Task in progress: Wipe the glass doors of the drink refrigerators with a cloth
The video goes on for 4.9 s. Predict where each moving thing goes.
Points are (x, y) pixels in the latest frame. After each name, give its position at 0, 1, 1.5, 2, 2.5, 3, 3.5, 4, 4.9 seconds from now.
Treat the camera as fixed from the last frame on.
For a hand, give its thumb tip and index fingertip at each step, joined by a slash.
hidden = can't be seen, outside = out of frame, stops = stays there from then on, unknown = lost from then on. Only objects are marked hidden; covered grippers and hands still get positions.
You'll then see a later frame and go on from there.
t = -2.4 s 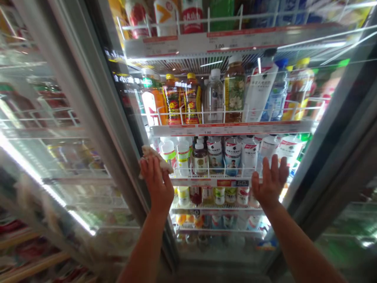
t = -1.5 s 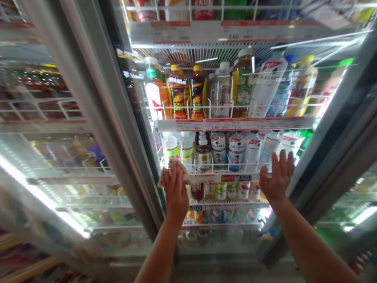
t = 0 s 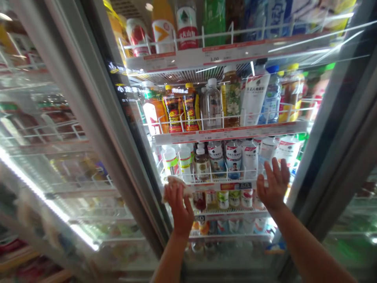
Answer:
small off-white cloth: (176, 187) (224, 171) (230, 190) (227, 182) (222, 178) (222, 174) (218, 179) (214, 179) (238, 163)
left hand: (185, 195)/(180, 185) (227, 186)/(234, 173) (184, 191)/(180, 181) (175, 185)/(167, 172) (176, 186)/(167, 172) (174, 186)/(167, 172) (174, 187)/(167, 172) (170, 191)/(166, 173) (169, 186)/(165, 173)
right hand: (259, 176)/(266, 164) (250, 190)/(254, 181) (232, 202)/(227, 194) (227, 192)/(227, 182) (221, 193)/(216, 183) (227, 188)/(218, 180) (225, 187)/(216, 179) (220, 191)/(212, 182) (244, 174)/(242, 165)

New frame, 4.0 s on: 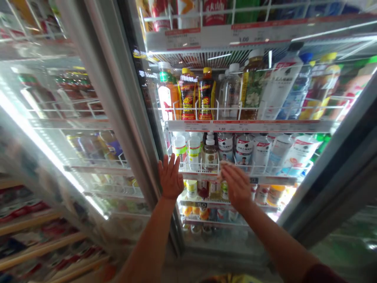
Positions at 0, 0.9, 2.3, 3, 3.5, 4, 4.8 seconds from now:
small off-white cloth: (224, 168) (251, 156) (205, 179) (252, 179) (300, 186) (303, 180) (325, 155)
left hand: (180, 175)/(178, 158) (178, 171)/(177, 158) (182, 174)/(181, 165) (188, 178)/(186, 167) (195, 173)/(190, 158) (199, 171)/(194, 158) (200, 172)/(188, 156)
right hand: (229, 181)/(223, 171) (255, 168)/(257, 158) (211, 187)/(206, 177) (253, 188)/(251, 177) (302, 192)/(306, 182) (303, 187)/(311, 176) (321, 165)/(332, 153)

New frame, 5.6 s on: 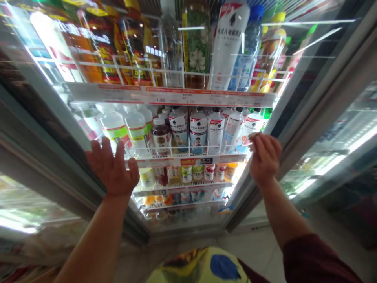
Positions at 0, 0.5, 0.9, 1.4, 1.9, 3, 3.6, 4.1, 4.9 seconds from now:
small off-white cloth: (253, 141) (262, 130) (230, 152) (232, 152) (240, 144) (248, 131) (222, 155) (208, 160) (229, 127)
right hand: (253, 149)/(256, 138) (260, 141)/(263, 130) (234, 158)/(232, 151) (236, 160)/(233, 152) (241, 157)/(241, 146) (248, 144)/(250, 131) (223, 164)/(223, 156) (214, 167)/(211, 160) (229, 144)/(231, 129)

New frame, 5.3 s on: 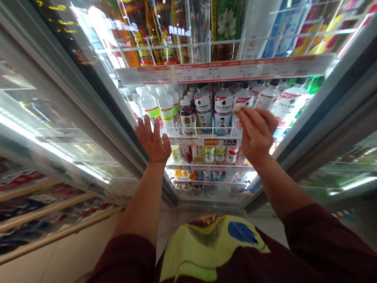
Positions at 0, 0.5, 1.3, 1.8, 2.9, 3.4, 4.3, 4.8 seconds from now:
small off-white cloth: (238, 116) (234, 121) (232, 145) (231, 147) (275, 104) (277, 116) (266, 129) (277, 117)
right hand: (243, 128)/(242, 113) (239, 135)/(236, 123) (239, 151)/(232, 145) (237, 154)/(229, 147) (272, 122)/(276, 108) (273, 130)/(278, 118) (266, 141)/(265, 131) (276, 134)/(277, 121)

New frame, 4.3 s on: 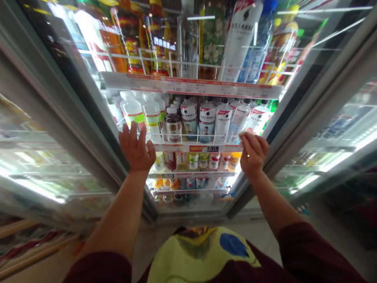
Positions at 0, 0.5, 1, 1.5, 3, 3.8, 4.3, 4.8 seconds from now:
small off-white cloth: (242, 138) (250, 128) (256, 125) (219, 125) (148, 136) (191, 96) (214, 97) (210, 113)
left hand: (154, 142)/(144, 127) (153, 143)/(145, 127) (154, 142)/(145, 127) (151, 144)/(148, 130) (143, 164)/(141, 153) (129, 120)/(110, 96) stops
right hand: (242, 147)/(242, 139) (250, 142)/(250, 131) (254, 140)/(255, 128) (220, 140)/(219, 128) (156, 145)/(144, 134) (191, 117)/(185, 99) (210, 116)/(211, 99) (209, 127)/(210, 111)

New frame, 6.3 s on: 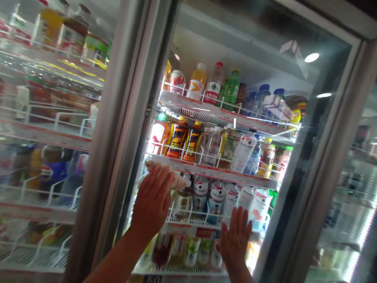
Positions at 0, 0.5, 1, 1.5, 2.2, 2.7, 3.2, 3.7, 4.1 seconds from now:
small off-white cloth: (165, 173) (146, 172) (155, 186) (157, 187) (159, 218) (162, 227) (165, 217) (163, 216) (154, 238)
left hand: (167, 194)/(174, 177) (157, 193)/(161, 176) (169, 209)/(170, 191) (171, 209)/(173, 191) (171, 233)/(178, 219) (171, 243)/(179, 229) (171, 235)/(182, 221) (167, 234)/(179, 223) (162, 250)/(168, 233)

